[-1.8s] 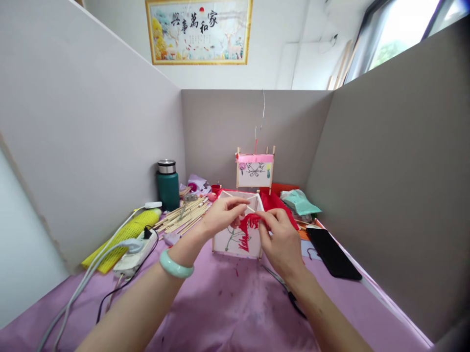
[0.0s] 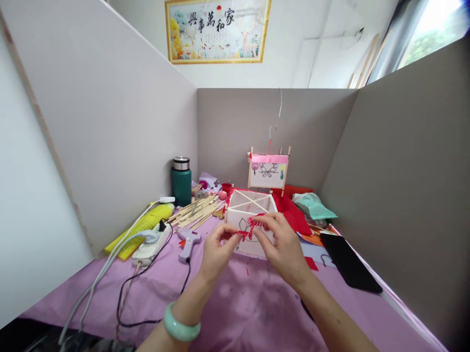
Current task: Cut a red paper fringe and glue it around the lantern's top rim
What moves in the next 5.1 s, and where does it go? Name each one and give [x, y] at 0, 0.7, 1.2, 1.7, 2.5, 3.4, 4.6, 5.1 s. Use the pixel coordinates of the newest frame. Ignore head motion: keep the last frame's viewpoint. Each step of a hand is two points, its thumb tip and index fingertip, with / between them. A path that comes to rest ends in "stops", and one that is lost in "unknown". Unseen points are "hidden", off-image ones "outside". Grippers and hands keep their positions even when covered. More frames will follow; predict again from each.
red paper fringe strip: [251, 227] [238, 217] [250, 222] [251, 222] [251, 224] [249, 221] stops
left hand: [240, 233]/[238, 235] [225, 216]/[220, 207] [227, 211]/[227, 206] [228, 212]/[228, 208] [232, 215]/[232, 219] [229, 211]/[224, 214] [225, 204]/[227, 198] [221, 209]/[226, 206]
right hand: [256, 228]/[253, 221] [235, 209]/[236, 215] [234, 210]/[236, 212] [235, 210]/[236, 212] [234, 213]/[235, 215] [235, 209]/[238, 213] [270, 198]/[268, 201] [289, 229]/[286, 231]

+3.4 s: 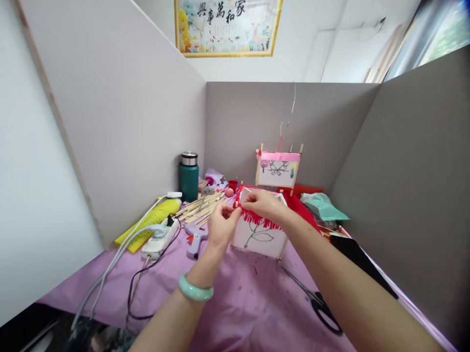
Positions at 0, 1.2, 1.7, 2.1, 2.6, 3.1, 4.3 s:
left hand: [240, 209]/[235, 212] [235, 202]/[237, 196] [233, 206]/[238, 204] [243, 209]/[249, 205] [235, 212]/[233, 216] [237, 209]/[236, 216] [247, 261]/[250, 268]
right hand: [245, 207]/[249, 211] [284, 197]/[281, 200] [302, 230]/[297, 231] [296, 234]/[291, 236] [295, 235]/[290, 237] [295, 234]/[289, 237] [291, 237]/[287, 239]

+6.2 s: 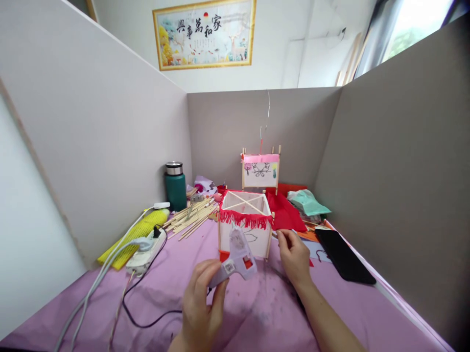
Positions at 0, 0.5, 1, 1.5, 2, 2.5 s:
lilac hot glue gun: [236, 258] [197, 241] [201, 242] [204, 243] stops
left hand: [220, 279]/[222, 266] [199, 262]/[188, 248] unknown
right hand: [278, 233]/[276, 234] [278, 233]/[273, 236] [276, 236]/[270, 240] [268, 244]/[271, 247] [267, 248]/[271, 247] [267, 249]/[269, 250]

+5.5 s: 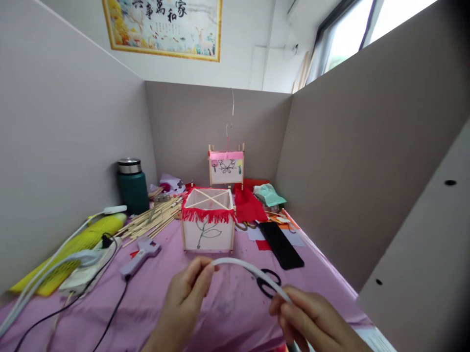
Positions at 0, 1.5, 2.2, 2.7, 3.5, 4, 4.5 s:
translucent white glue stick: [253, 269] [227, 246] [238, 256] [237, 255] [234, 260] [230, 257] [230, 257]
left hand: [217, 269]/[220, 276] [229, 279]/[235, 289] [244, 298]/[249, 311] [243, 303]/[249, 305] [242, 310]/[240, 316] [239, 309]/[238, 316] [239, 310]/[236, 302]
right hand: [276, 292]/[270, 317] [228, 273]/[216, 271] [226, 273]/[213, 282] [225, 277]/[212, 279] [218, 283]/[207, 286] [215, 283]/[203, 285] [215, 286]/[204, 285]

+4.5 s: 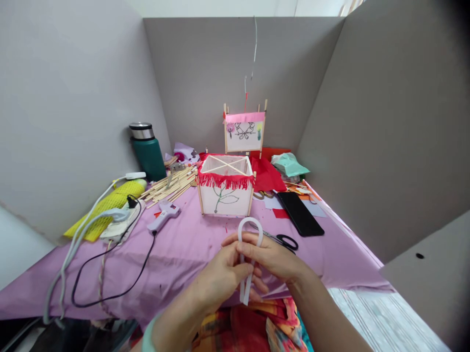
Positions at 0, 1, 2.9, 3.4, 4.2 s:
translucent white glue stick: [250, 221] [232, 214] [243, 223] [234, 230] [246, 243]
black-handled scissors: [281, 241] [292, 249] [265, 260] [277, 236] [283, 230]
left hand: [261, 267]/[257, 260] [239, 250]/[236, 249] [242, 251]/[242, 257] [232, 238]/[236, 253] [247, 251]/[247, 267]
right hand: [236, 245]/[224, 244] [287, 248]/[286, 246] [256, 256]/[248, 267] [284, 243]/[278, 226] [252, 226]/[258, 244]

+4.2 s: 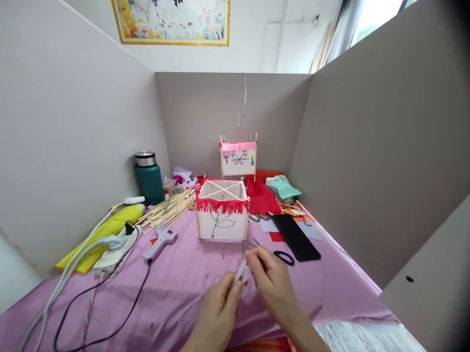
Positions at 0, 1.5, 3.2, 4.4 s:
translucent white glue stick: [242, 271] [255, 260] [260, 257] [267, 257]
left hand: [243, 279]/[244, 298] [236, 270]/[242, 280] [258, 264]/[263, 273] [254, 263]/[259, 274]
right hand: [247, 252]/[254, 271] [272, 240]/[265, 246] [263, 249]/[258, 248] [286, 245]/[275, 250]

